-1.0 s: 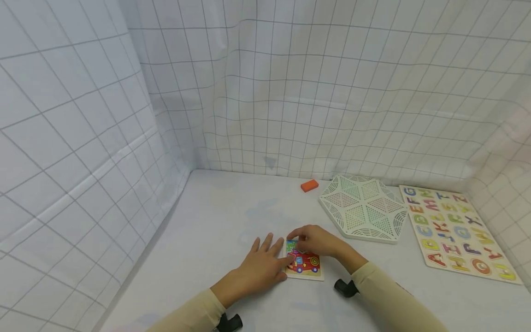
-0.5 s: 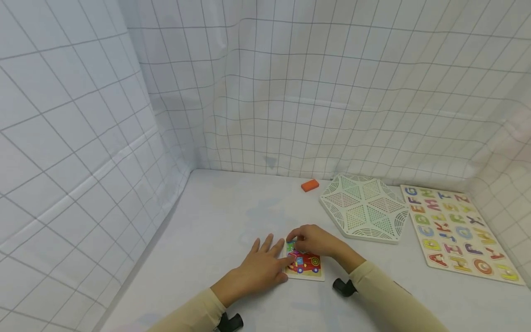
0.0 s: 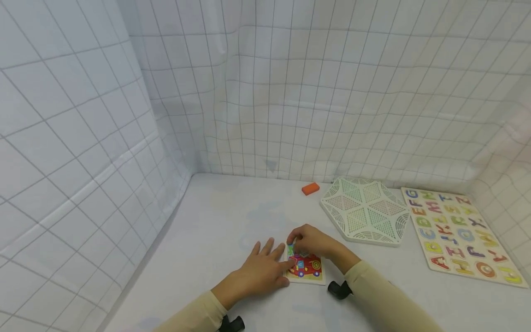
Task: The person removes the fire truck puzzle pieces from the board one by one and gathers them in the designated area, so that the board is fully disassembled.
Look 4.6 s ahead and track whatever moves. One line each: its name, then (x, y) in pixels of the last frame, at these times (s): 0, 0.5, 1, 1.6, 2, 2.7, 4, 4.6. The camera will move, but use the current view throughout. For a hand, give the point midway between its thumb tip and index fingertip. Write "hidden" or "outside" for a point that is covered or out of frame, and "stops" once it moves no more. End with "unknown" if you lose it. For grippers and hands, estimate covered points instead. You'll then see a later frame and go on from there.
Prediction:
green and blue corner puzzle piece: (291, 250) (291, 249) (294, 249) (326, 245) (329, 249) (330, 249) hidden hidden
right hand: (282, 248) (282, 246) (282, 242) (314, 236) (317, 242) (318, 241) (287, 251) (288, 249)

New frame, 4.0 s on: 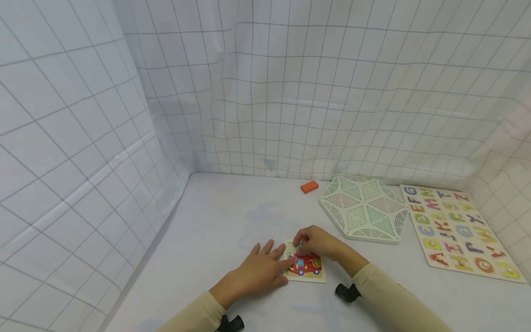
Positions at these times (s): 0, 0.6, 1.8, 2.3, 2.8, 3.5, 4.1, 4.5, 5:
tree and sky edge puzzle piece: (300, 246) (299, 245) (299, 247) (303, 246) (321, 243) (344, 243) (349, 248) stops
right hand: (287, 250) (288, 248) (290, 244) (291, 240) (308, 235) (335, 237) (344, 246) (342, 249) (334, 245)

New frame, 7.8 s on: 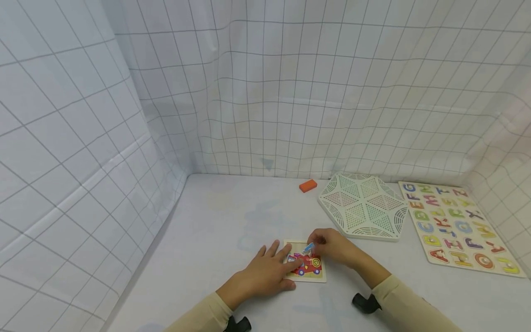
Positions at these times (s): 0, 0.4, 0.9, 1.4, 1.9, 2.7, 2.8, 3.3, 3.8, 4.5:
blue ladder corner puzzle piece: (310, 248) (315, 243) (339, 242) (366, 249) (367, 251) (363, 249) stops
right hand: (301, 247) (305, 236) (332, 238) (356, 246) (357, 251) (350, 247) (343, 245) (308, 254) stops

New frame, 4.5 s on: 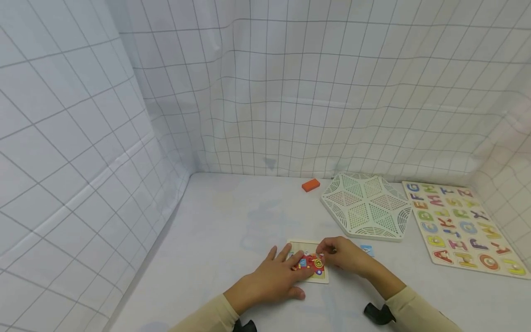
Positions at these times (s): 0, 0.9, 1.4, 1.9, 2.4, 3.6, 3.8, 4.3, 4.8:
red puzzle piece with yellow hose: (317, 262) (361, 255) (378, 261) (374, 271) stops
right hand: (311, 257) (353, 252) (372, 258) (366, 269) (367, 260) (301, 259) (301, 258) stops

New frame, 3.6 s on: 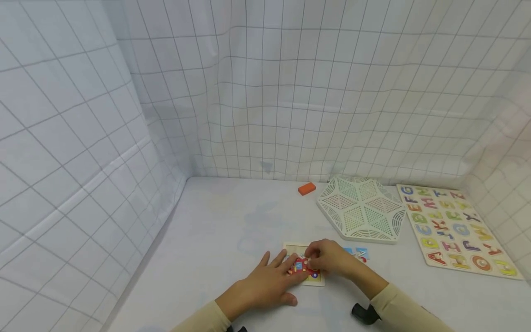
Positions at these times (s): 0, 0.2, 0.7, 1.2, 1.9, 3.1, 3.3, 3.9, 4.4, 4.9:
red puzzle piece with blue window: (302, 265) (301, 265) (301, 264) (301, 264) (301, 260) (350, 268) (351, 268) (351, 269) (353, 273) hidden
right hand: (298, 262) (298, 262) (297, 259) (295, 258) (297, 254) (342, 263) (343, 263) (341, 260) (318, 252) (287, 251)

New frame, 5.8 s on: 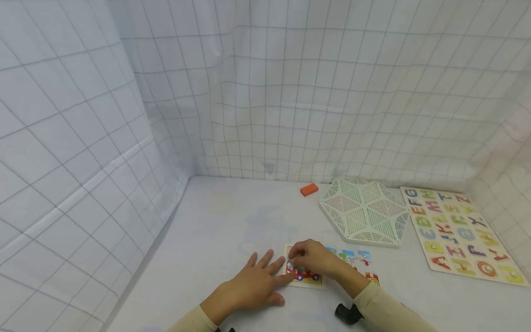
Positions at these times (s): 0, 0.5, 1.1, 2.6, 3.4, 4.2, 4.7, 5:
pink and white puzzle piece: (290, 266) (291, 265) (292, 264) (334, 268) hidden hidden hidden hidden
right hand: (281, 261) (288, 262) (288, 263) (328, 269) (295, 268) (283, 272) stops

